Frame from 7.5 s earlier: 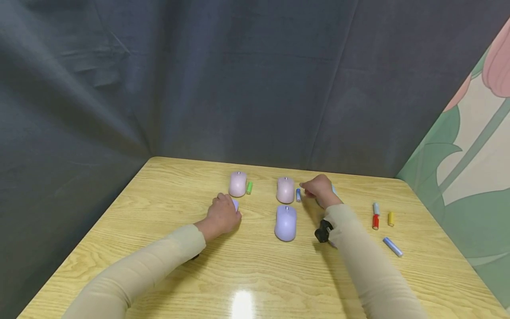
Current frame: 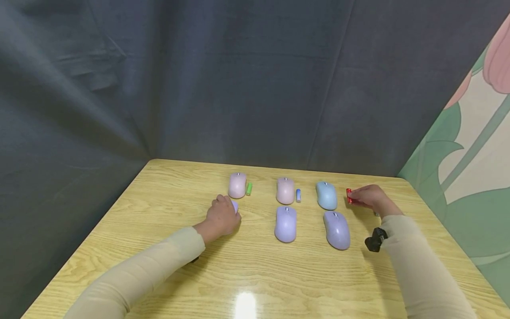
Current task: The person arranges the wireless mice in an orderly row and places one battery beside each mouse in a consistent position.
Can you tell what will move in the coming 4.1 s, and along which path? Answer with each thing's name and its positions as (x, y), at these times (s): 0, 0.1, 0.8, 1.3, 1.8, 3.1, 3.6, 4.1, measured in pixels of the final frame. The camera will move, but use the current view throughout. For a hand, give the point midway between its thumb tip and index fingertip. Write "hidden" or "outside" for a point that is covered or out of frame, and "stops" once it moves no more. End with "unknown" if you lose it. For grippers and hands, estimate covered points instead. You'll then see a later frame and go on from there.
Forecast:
red battery: (350, 196) (349, 196) (344, 200) stops

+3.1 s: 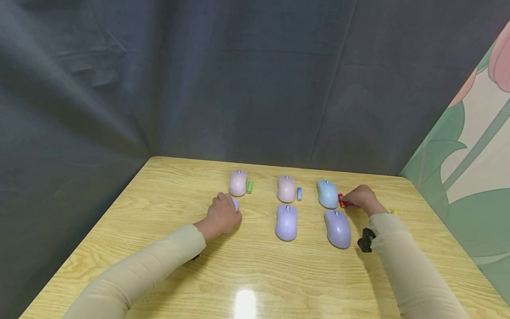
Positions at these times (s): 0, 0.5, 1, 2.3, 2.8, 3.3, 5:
right hand: (349, 201) (349, 201) (356, 193) unknown

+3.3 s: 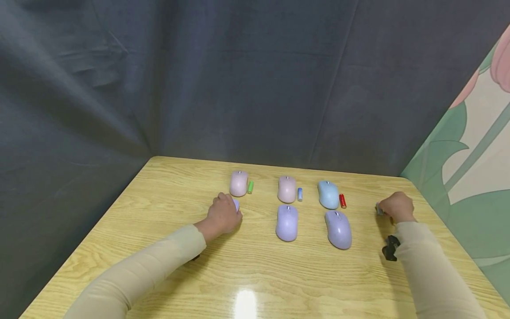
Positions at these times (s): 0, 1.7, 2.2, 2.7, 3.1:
pale gray-blue battery: (379, 209) (376, 208) (371, 203) (367, 197) (362, 192)

